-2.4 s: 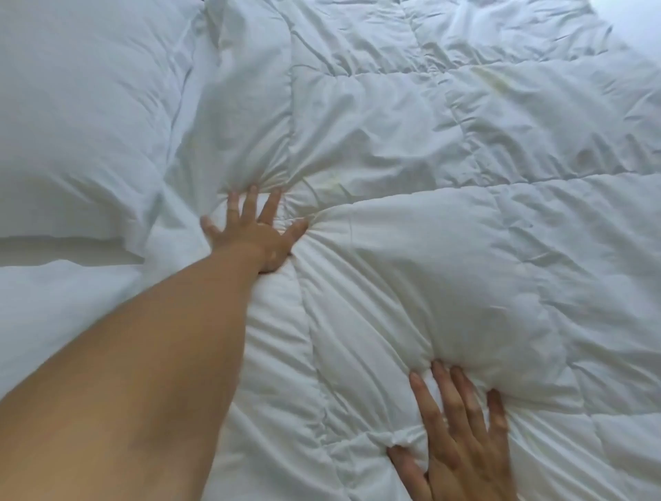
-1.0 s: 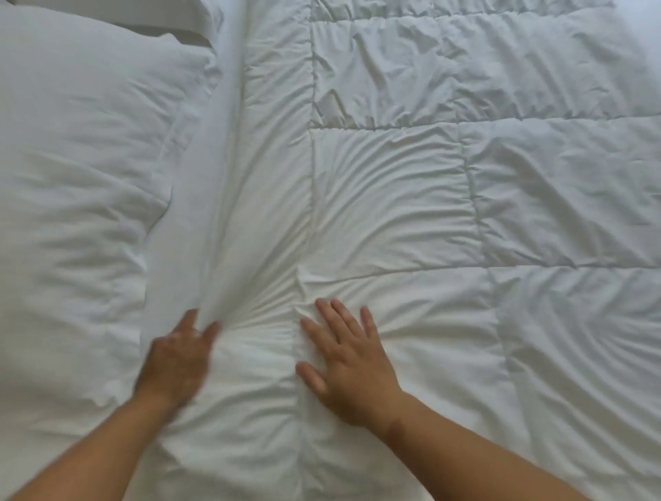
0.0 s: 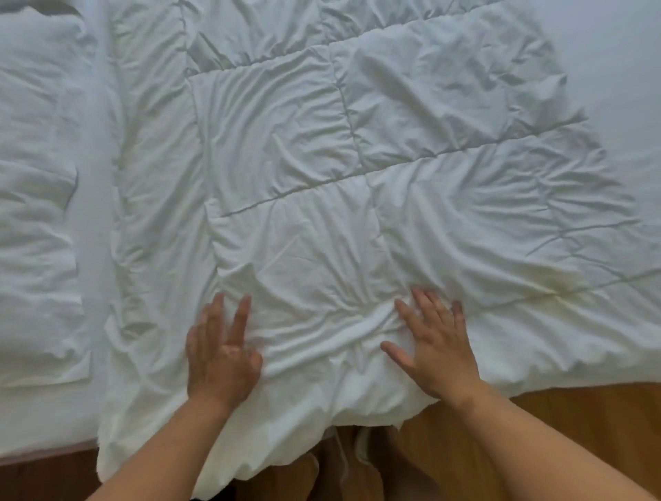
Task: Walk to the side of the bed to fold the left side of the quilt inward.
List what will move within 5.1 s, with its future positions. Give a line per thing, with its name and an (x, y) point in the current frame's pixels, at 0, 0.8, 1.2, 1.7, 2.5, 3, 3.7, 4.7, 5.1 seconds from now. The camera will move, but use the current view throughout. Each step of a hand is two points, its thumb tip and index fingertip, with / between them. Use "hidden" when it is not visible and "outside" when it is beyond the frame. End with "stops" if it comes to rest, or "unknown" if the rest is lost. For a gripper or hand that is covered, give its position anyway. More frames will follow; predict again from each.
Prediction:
white quilt: (351, 176) (418, 106) (419, 117) (315, 102) (271, 187) (268, 196) (253, 143) (267, 120) (256, 56)
left hand: (253, 348)/(241, 298) (601, 206)/(645, 193) (585, 220)/(595, 201) (460, 198)/(476, 203) (89, 331)/(108, 300) (109, 401)/(98, 419) (104, 266)/(70, 253) (126, 91)/(125, 114) outside
right hand: (385, 342)/(399, 300) (638, 310)/(650, 302) (624, 335)/(645, 335) (519, 389)/(526, 354) (108, 493)/(130, 446) (246, 380)/(275, 316) (258, 271)/(292, 231) (227, 56)/(240, 25) (206, 2)/outside

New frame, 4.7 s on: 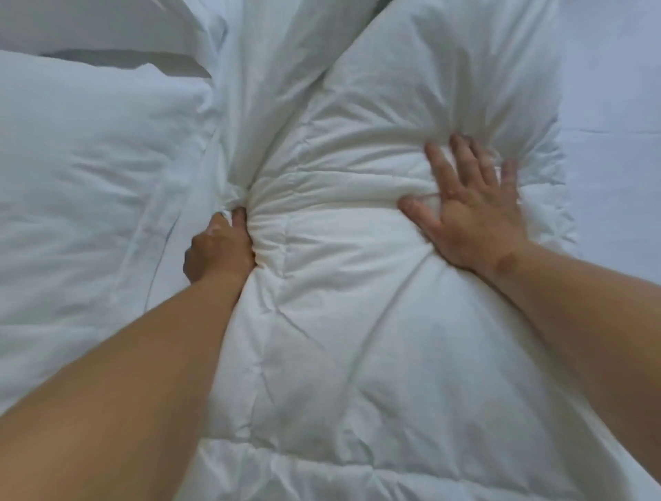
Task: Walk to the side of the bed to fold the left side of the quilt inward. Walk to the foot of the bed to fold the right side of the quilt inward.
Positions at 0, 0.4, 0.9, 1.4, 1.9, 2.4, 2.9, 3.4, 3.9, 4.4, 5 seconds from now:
white quilt: (382, 207) (390, 129) (392, 150) (380, 141) (372, 188) (371, 271) (368, 248) stops
left hand: (236, 208)/(224, 226) (336, 18)/(303, 3) (286, 30)/(263, 58) (346, 143)/(350, 101) (260, 305)/(249, 259) outside unknown
right hand: (405, 197)/(432, 143) (395, 107)/(430, 63) (398, 127)/(424, 86) (395, 137)/(422, 100) (423, 363)/(449, 295) outside unknown

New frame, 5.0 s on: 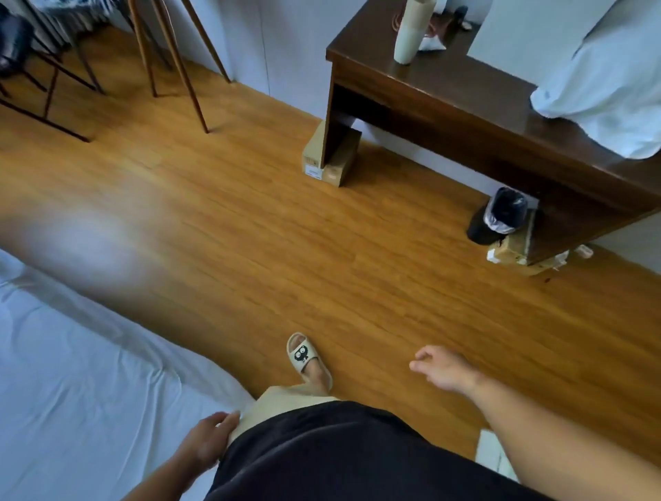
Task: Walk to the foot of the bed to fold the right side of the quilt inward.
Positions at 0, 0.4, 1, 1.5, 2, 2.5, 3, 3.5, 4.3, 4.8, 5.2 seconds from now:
left hand: (234, 410)/(236, 424) (201, 234)/(201, 246) (111, 185)/(120, 200) outside outside outside outside outside outside outside outside
right hand: (408, 366)/(416, 363) (341, 221)/(348, 223) (201, 89)/(209, 95) (4, 57)/(21, 64) outside outside outside outside outside outside outside

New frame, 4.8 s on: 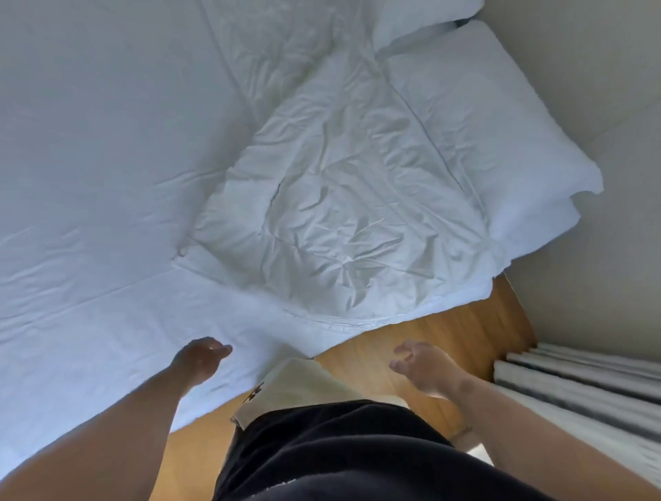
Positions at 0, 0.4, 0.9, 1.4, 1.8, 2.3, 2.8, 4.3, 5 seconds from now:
white quilt: (336, 165) (333, 179) (359, 187) (353, 155) (389, 152) (386, 162) (384, 190) (346, 176) (356, 196)
left hand: (230, 349)/(224, 355) (213, 239)/(184, 228) (285, 257)/(268, 249) (347, 229)/(365, 197) (429, 212)/(431, 200) (478, 210)/(481, 196) (391, 230)/(348, 217) (337, 175)/(309, 200) (354, 241)/(340, 258)
right hand: (393, 365)/(396, 352) (350, 272)/(354, 268) (294, 234)/(298, 230) (378, 268)/(377, 253) (463, 266)/(458, 255) (500, 250)/(497, 250) (472, 225)/(481, 231) (416, 152)/(423, 156) (454, 211)/(449, 208)

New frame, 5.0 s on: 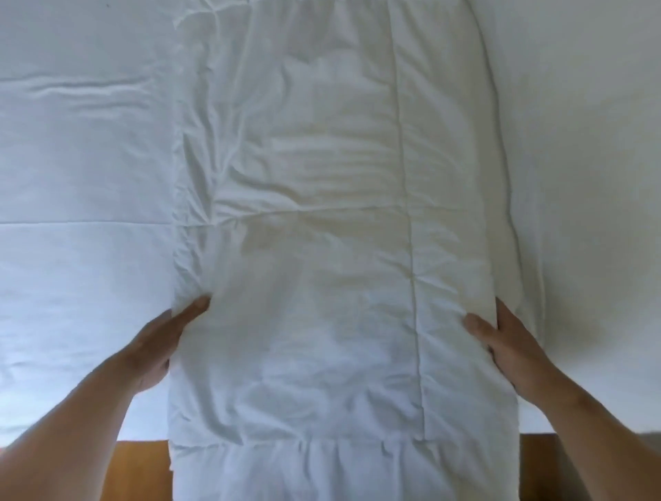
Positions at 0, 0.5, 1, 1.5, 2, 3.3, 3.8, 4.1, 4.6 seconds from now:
white quilt: (330, 196) (327, 252) hidden hidden hidden outside outside (301, 39) outside
left hand: (211, 299)/(215, 304) outside outside unknown
right hand: (458, 315)/(460, 294) outside outside unknown

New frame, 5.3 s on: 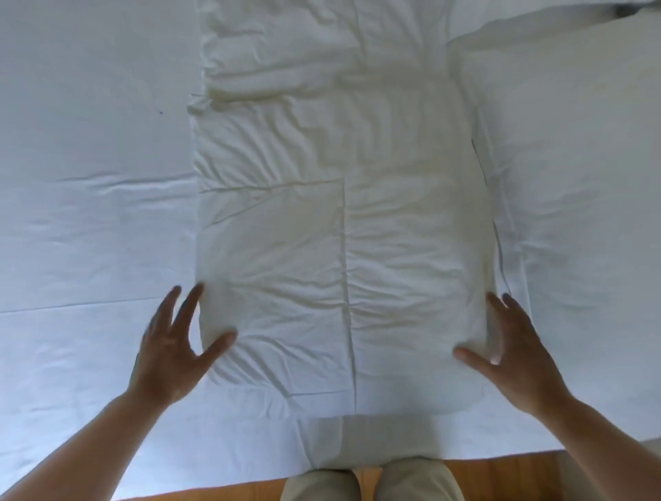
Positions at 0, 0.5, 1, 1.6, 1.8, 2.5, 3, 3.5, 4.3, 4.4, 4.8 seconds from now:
white quilt: (341, 186) (339, 201) (366, 338) hidden hidden hidden hidden (263, 205) (284, 146) (283, 147) (271, 153)
left hand: (233, 336)/(198, 286) (270, 410)/(258, 372) outside unknown
right hand: (454, 348)/(491, 294) (427, 427)/(435, 372) outside/(532, 496) outside outside unknown

